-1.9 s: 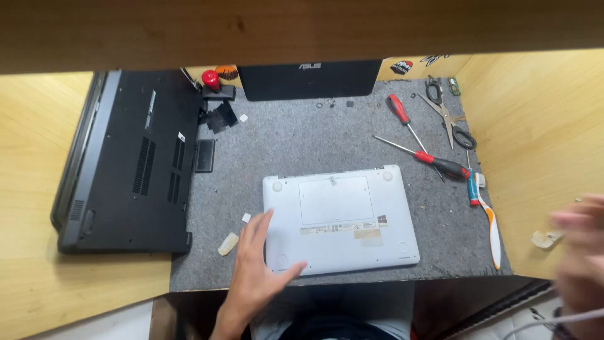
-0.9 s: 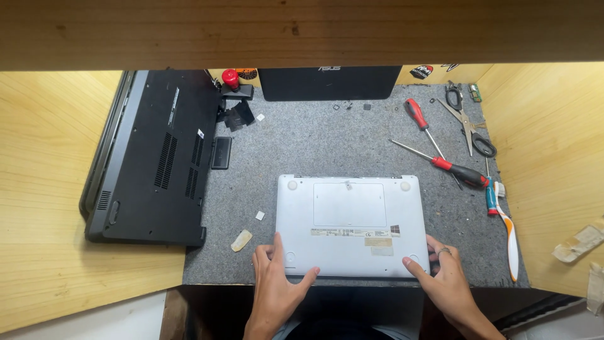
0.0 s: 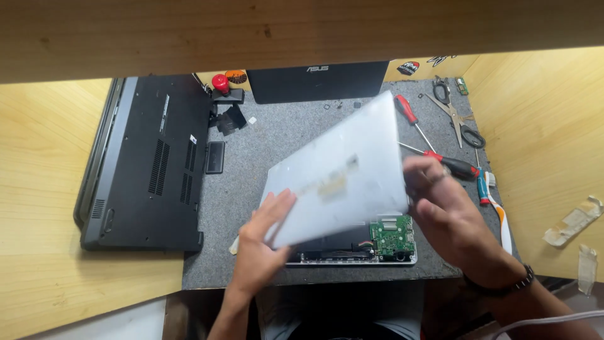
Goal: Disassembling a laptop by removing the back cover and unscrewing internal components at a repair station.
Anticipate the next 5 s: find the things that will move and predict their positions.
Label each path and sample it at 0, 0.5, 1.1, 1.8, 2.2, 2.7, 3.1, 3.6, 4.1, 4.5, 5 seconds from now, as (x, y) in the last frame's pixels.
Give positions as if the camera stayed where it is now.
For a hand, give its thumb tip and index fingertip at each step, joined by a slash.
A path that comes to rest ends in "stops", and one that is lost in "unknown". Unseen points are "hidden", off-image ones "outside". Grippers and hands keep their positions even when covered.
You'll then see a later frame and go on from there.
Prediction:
white laptop back cover: (335, 178) (307, 105) (321, 96) (309, 101) stops
white laptop body: (351, 242) (351, 242) (351, 242) (332, 206) (333, 207) (324, 199) stops
large screwdriver with black and red handle: (438, 160) (438, 160) (438, 160) (438, 160) (432, 163) (410, 208) (412, 199) (410, 204) (409, 207) (413, 205) (426, 206)
left hand: (289, 244)/(293, 195) (265, 88)/(280, 89) (299, 74)/(297, 72) (300, 264)/(267, 205) (301, 258)/(268, 204) (403, 235)/(397, 175) (406, 211)/(420, 173) (395, 219)/(417, 183) (403, 216)/(415, 185) (405, 209)/(420, 193) (412, 212)/(426, 193)
right hand: (421, 204)/(399, 175) (397, 192)/(386, 178) (388, 266)/(404, 198) (387, 259)/(401, 191) (446, 179)/(451, 153) (435, 215)/(444, 187) (392, 232)/(392, 223) (394, 240)/(398, 244) (395, 240)/(403, 246) (397, 241)/(404, 245) (414, 268)/(419, 271)

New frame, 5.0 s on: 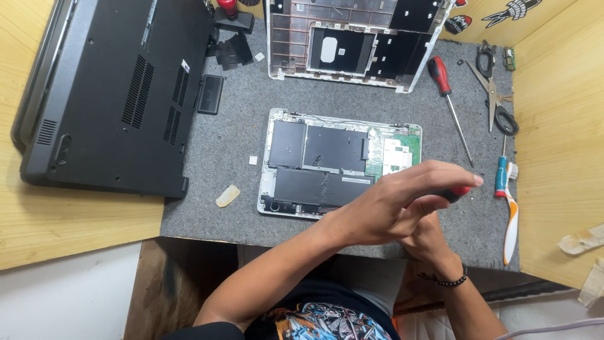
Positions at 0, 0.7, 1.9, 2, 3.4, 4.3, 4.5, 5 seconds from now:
large screwdriver with black and red handle: (451, 194) hidden (452, 217) (456, 218) (454, 208) (413, 199) (396, 190) (359, 191)
left hand: (445, 202)/(473, 185) (462, 217)/(470, 197) (470, 241)/(492, 210) (470, 237)/(488, 210) (463, 220)/(498, 187) (430, 210)/(453, 190) (419, 196)/(432, 174) (384, 191)/(393, 175)
right hand: (410, 250)/(415, 253) (411, 254)/(415, 254) (406, 243)/(409, 239) (406, 245)/(409, 240) (406, 262)/(407, 252) (398, 220)/(397, 205) (392, 221)/(392, 205) (380, 218)/(388, 215)

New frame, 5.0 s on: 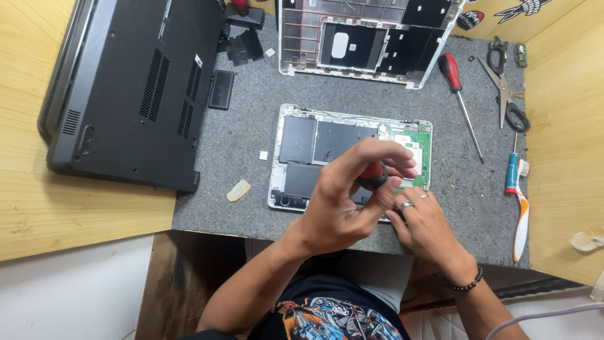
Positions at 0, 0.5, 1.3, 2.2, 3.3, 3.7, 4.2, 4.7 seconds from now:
large screwdriver with black and red handle: (374, 177) (354, 184) (360, 190) (475, 197) (476, 201) (488, 202) (506, 204) (469, 200)
left hand: (398, 178)/(407, 161) (374, 180)/(379, 166) (370, 181)/(373, 173) (523, 201)/(554, 198) (525, 196)/(587, 183) (537, 208)/(578, 180) (527, 219)/(550, 187) (415, 201)/(429, 172)
right hand: (388, 212)/(397, 209) (386, 214)/(394, 210) (392, 188)/(391, 186) (446, 211)/(446, 212) (455, 259)/(481, 236) (449, 219)/(490, 179) (491, 234)/(531, 172) (470, 178)/(500, 203)

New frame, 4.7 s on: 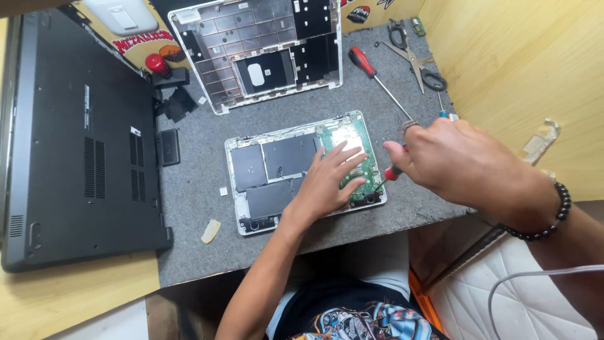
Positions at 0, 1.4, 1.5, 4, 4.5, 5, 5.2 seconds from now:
large screwdriver with black and red handle: (394, 171) (394, 170) (389, 178) hidden hidden (415, 198) (401, 188)
left hand: (367, 185)/(370, 156) (354, 136)/(331, 125) (353, 131)/(330, 124) unknown
right hand: (385, 152)/(423, 164) (393, 197)/(403, 175) (389, 208)/(398, 183) unknown

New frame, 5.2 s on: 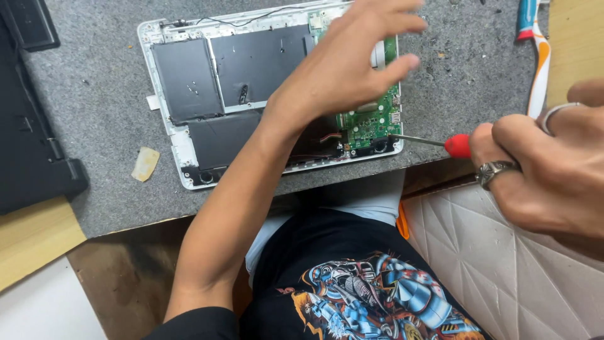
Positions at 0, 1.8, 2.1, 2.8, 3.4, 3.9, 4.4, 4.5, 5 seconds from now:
white laptop body: (277, 93) (277, 93) (277, 93) (277, 93) (291, 98) (292, 96) (292, 107) stops
large screwdriver with black and red handle: (462, 145) hidden (492, 140) (532, 17) outside outside stops
left hand: (408, 68)/(421, 33) (376, 64)/(391, 54) (369, 67)/(377, 52) (376, 136)/(383, 50) (378, 126)/(383, 44) (320, 98)/(307, 46) (207, 120)/(145, 80) (212, 119)/(149, 78) (220, 114)/(159, 72)

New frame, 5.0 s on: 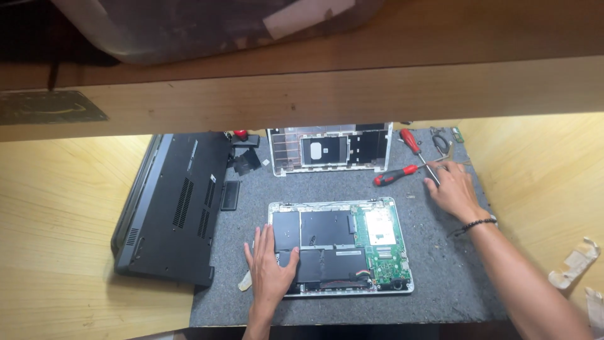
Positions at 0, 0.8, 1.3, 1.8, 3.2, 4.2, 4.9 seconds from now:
large screwdriver with black and red handle: (406, 172) (398, 198) (387, 201) (383, 200) (312, 265) (319, 258) hidden
left hand: (296, 251)/(270, 227) (316, 214)/(314, 188) (382, 204)/(394, 183) (381, 201)/(392, 183) (360, 251)/(351, 227) (362, 250)/(349, 228) (438, 212)/(441, 237)
right hand: (426, 183)/(427, 168) (398, 205)/(398, 180) (372, 224)/(369, 199) (372, 221)/(367, 199) (403, 212)/(393, 204) (408, 228)/(395, 206) (418, 278)/(417, 275)

